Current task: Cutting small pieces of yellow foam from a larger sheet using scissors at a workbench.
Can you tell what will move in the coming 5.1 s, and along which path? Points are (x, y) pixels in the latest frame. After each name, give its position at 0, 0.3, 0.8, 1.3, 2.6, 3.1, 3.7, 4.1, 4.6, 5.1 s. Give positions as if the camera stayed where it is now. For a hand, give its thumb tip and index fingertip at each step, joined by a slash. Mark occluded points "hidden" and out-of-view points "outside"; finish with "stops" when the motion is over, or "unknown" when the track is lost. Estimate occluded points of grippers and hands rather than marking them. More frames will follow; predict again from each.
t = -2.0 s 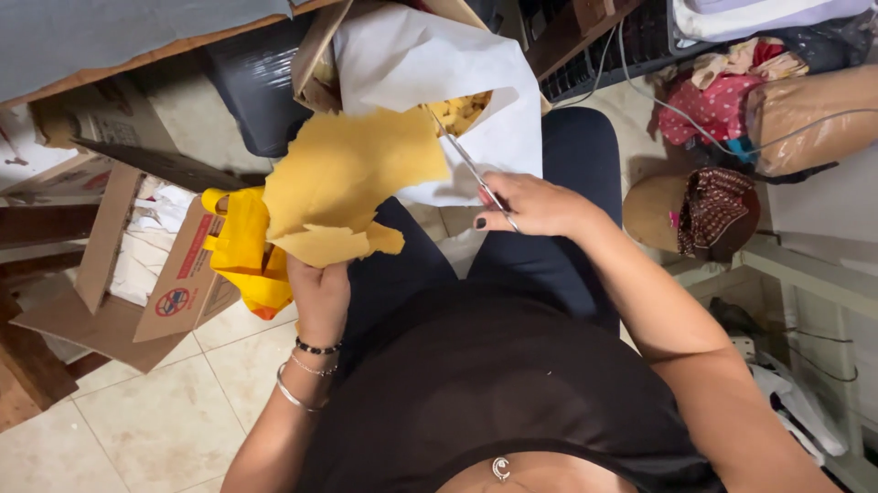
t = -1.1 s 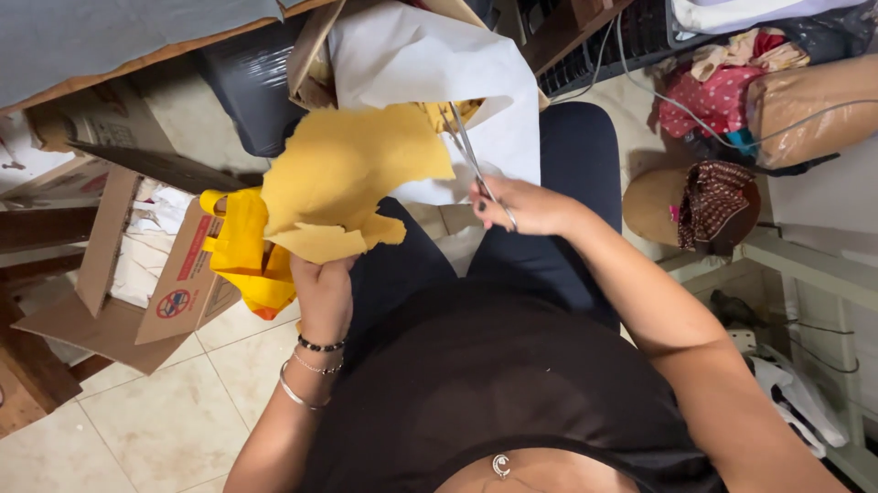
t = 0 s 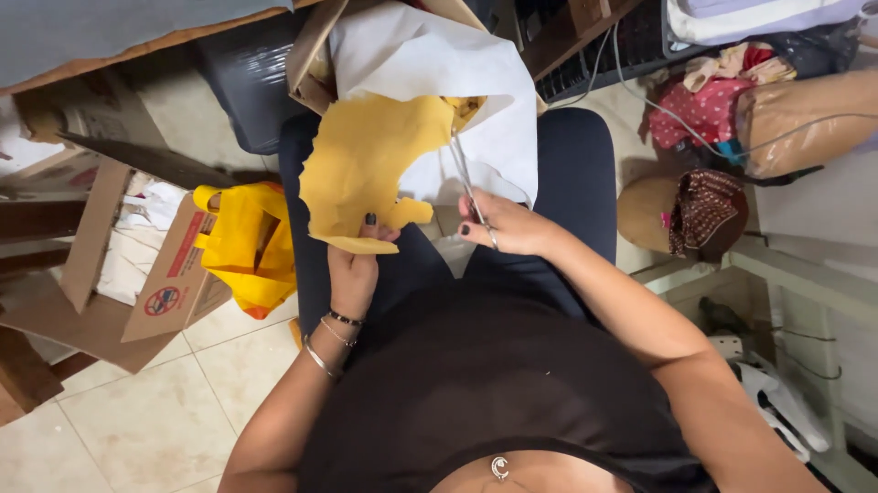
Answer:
yellow foam sheet: (365, 162) (369, 166) (364, 162) (372, 165) (365, 154) (370, 152) (428, 233) (409, 221) (362, 210) (392, 173)
metal scissors: (466, 183) (452, 161) (457, 156) (461, 157) (476, 162) (467, 152) (507, 153) (480, 146) (479, 203) (461, 151)
left hand: (370, 222)/(383, 230) (379, 229)/(390, 236) (376, 224)/(389, 232) (373, 223)/(388, 240) (347, 202)/(357, 217) (357, 201)/(362, 209) (390, 253)/(399, 217) (372, 221)/(372, 177) (368, 173)/(378, 159) (401, 136)/(402, 111)
right hand: (455, 229)/(466, 218) (437, 195)/(451, 195) (450, 184)/(460, 197) (449, 196)/(473, 194) (477, 207)/(498, 191) (462, 193)/(486, 186) (518, 188)/(490, 199) (431, 206)/(440, 191) (482, 254)/(488, 226) (465, 199)/(489, 191)

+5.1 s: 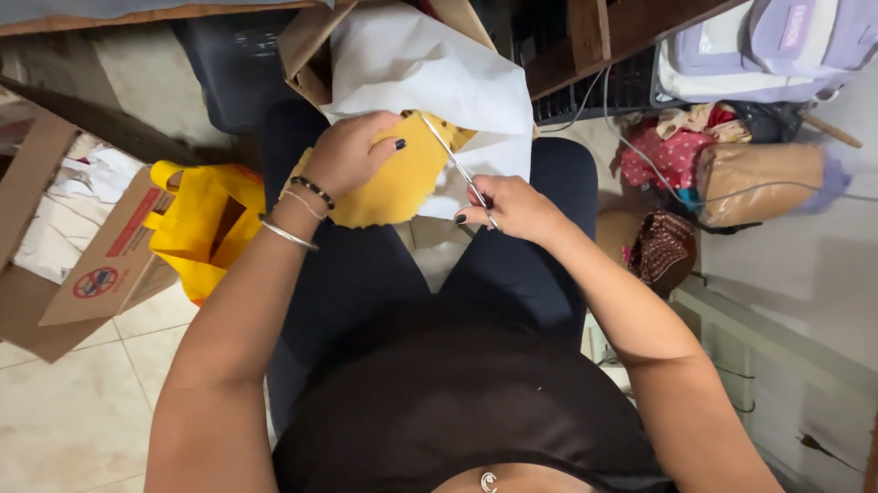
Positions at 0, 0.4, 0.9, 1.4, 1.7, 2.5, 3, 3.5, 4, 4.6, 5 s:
yellow foam sheet: (384, 178) (384, 178) (390, 174) (385, 169) (383, 171) (401, 171) (399, 173) (395, 182) (388, 171) stops
metal scissors: (460, 167) (491, 167) (468, 157) (466, 168) (461, 165) (467, 166) (470, 160) (469, 168) (487, 167) (462, 162) (462, 169)
left hand: (399, 142)/(403, 116) (393, 151)/(389, 111) (404, 141)/(399, 96) (394, 132)/(374, 106) (393, 130)/(379, 107) (407, 126)/(391, 111) (416, 126)/(398, 116) (429, 150)/(404, 131) (414, 136)/(394, 127) (396, 126)/(386, 126) (383, 116)/(369, 111)
right hand: (458, 216)/(481, 210) (487, 209)/(507, 197) (472, 200)/(500, 184) (472, 215)/(489, 199) (462, 204)/(482, 204) (461, 203)/(478, 206) (468, 204)/(492, 197) (477, 215)/(499, 194) (484, 209)/(509, 198) (464, 208)/(488, 202) (464, 217)/(480, 206)

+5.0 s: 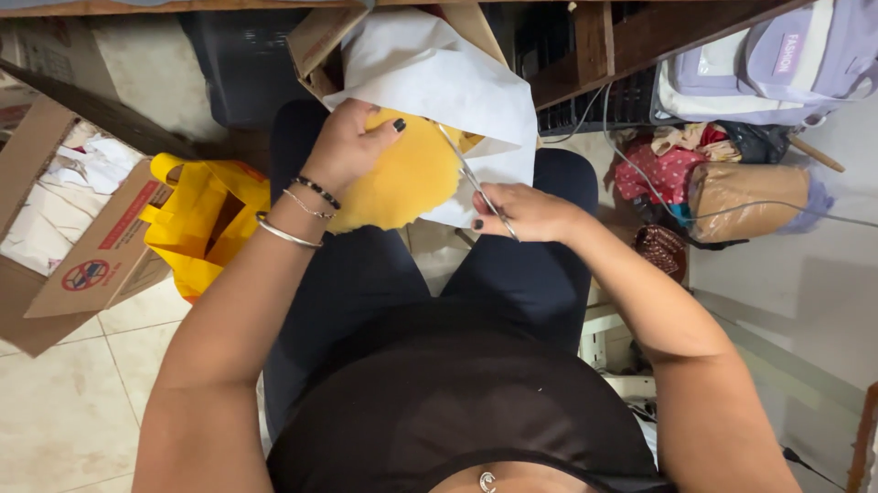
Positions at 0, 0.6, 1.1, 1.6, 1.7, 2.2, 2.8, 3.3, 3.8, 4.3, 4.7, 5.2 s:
yellow foam sheet: (395, 174) (391, 180) (390, 181) (394, 184) (396, 186) (408, 187) (416, 175) (416, 175) (419, 187) (447, 269) (437, 225) (421, 240)
metal scissors: (471, 177) (474, 178) (473, 172) (463, 168) (462, 168) (461, 177) (463, 183) (461, 190) (481, 190) (541, 211) (559, 178) (459, 238)
left hand: (396, 121)/(381, 115) (408, 150)/(400, 136) (402, 147)/(395, 134) (416, 152)/(392, 123) (417, 160)/(388, 126) (428, 143)/(402, 130) (428, 136)/(396, 126) (424, 138)/(395, 123) (411, 212)/(419, 168) (425, 310)/(434, 312) (351, 238)/(362, 179) (424, 214)/(414, 219)
right hand: (471, 225)/(486, 214) (473, 228)/(493, 210) (469, 213)/(490, 210) (451, 210)/(473, 212) (454, 209)/(470, 210) (443, 211)/(462, 214) (444, 213)/(464, 218) (444, 234)/(463, 224) (480, 235)/(483, 241) (518, 257)/(520, 251) (498, 205)/(505, 199) (441, 260)/(459, 248)

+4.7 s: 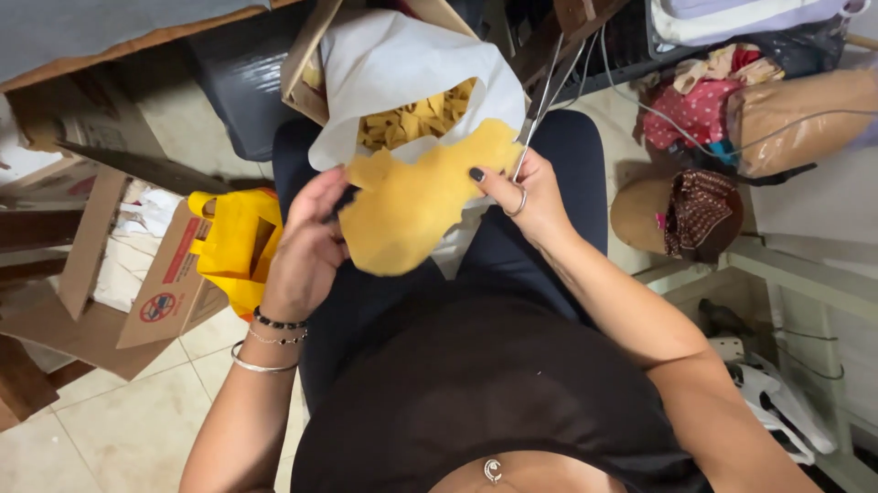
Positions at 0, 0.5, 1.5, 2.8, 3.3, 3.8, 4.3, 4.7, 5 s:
yellow foam sheet: (416, 201) (403, 218) (424, 213) (424, 223) (419, 209) (419, 242) (432, 244) (370, 220) (384, 229)
metal scissors: (530, 130) (439, 209) (466, 149) (490, 174) (533, 155) (469, 143) (530, 124) (500, 217) (444, 219)
white bag of foam scraps: (417, 93) (417, 93) (417, 93) (417, 93) (414, 118) (417, 110) (408, 114) (385, 101) (385, 101)
left hand: (332, 226)/(336, 171) (397, 192)/(396, 200) (402, 223)/(432, 212) (430, 234)/(417, 208) (417, 219)/(397, 201) (412, 258)/(403, 239) (415, 253)/(410, 242) (378, 233)/(367, 217) (396, 229)/(386, 220)
right hand: (474, 171)/(483, 164) (425, 233)/(442, 219) (439, 196)/(443, 181) (451, 205)/(460, 179) (524, 164)/(534, 152) (466, 184)/(486, 150) (598, 134)/(577, 116) (483, 267)/(489, 208) (450, 282)/(463, 230)

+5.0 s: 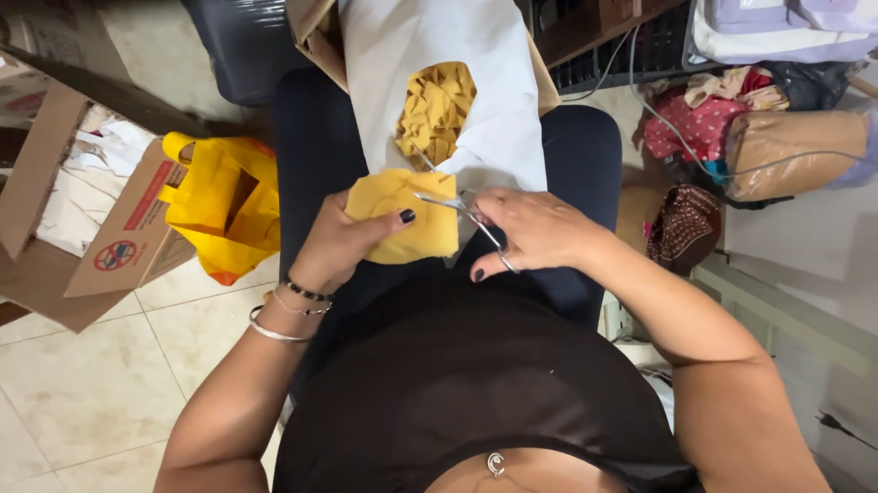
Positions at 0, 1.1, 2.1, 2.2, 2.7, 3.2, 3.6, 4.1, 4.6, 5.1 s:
yellow foam sheet: (405, 215) (410, 187) (400, 176) (399, 176) (396, 174) (391, 171) (401, 170) (403, 174) (416, 175) (421, 181)
metal scissors: (466, 211) (459, 181) (455, 166) (460, 161) (454, 176) (473, 164) (451, 169) (474, 161) (450, 160) (466, 171)
left hand: (420, 217)/(407, 205) (423, 183)/(405, 171) (409, 163)/(391, 155) (409, 159)/(388, 152) (402, 157)/(379, 144) (393, 156)/(372, 145) (407, 150)/(389, 143) (411, 161)/(394, 152) (424, 158)/(410, 151) (432, 175)/(422, 157)
right hand: (466, 279)/(483, 225) (466, 233)/(492, 207) (464, 220)/(491, 204) (469, 211)/(494, 201) (460, 233)/(482, 207) (475, 223)/(494, 191) (457, 224)/(489, 194) (478, 218)/(500, 189) (461, 216)/(487, 189) (478, 236)/(494, 182)

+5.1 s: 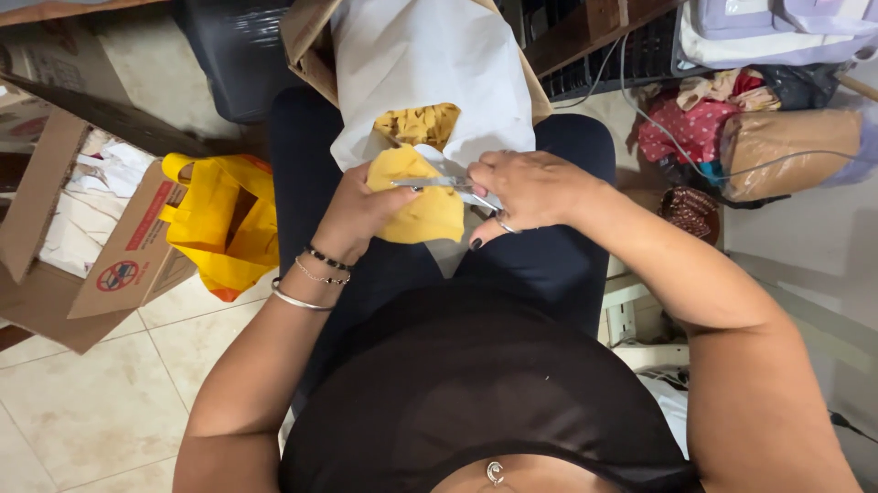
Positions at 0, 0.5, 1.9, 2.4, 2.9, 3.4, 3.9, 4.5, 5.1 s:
yellow foam sheet: (416, 196) (413, 194) (424, 227) (402, 190) (387, 191) (387, 178) (393, 179) (397, 182) (404, 184)
metal scissors: (460, 185) (447, 172) (455, 199) (483, 150) (467, 213) (447, 170) (454, 170) (454, 172) (464, 171)
left hand: (427, 190)/(416, 173) (427, 182)/(413, 171) (437, 238)/(429, 187) (445, 231)/(397, 182) (416, 202)/(386, 181) (413, 172)/(373, 158) (418, 178)/(399, 166) (416, 191)/(400, 173) (425, 199)/(405, 158)
right hand: (474, 249)/(488, 195) (465, 226)/(488, 202) (450, 242)/(458, 220) (439, 218)/(448, 200) (453, 262)/(474, 233) (445, 219)/(464, 218) (455, 218)/(482, 205) (464, 222)/(492, 204) (468, 217)/(498, 199)

